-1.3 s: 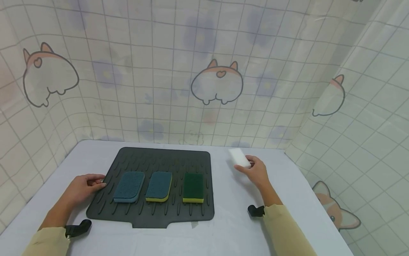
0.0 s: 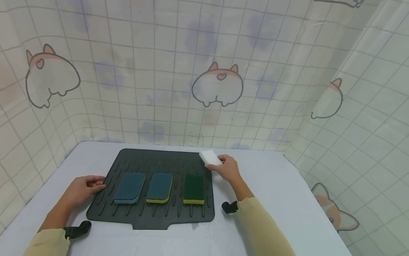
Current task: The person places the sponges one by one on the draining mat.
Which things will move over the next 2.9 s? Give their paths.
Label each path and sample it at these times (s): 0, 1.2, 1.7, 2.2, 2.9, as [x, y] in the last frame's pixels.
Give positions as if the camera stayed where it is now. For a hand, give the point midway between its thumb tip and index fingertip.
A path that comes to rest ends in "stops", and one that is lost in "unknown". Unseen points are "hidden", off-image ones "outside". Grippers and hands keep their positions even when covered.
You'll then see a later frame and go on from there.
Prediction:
white sponge: [210, 158] [200, 159] [199, 160] [199, 163] [198, 163]
right hand: [212, 160] [202, 162] [201, 164] [203, 164] [202, 167]

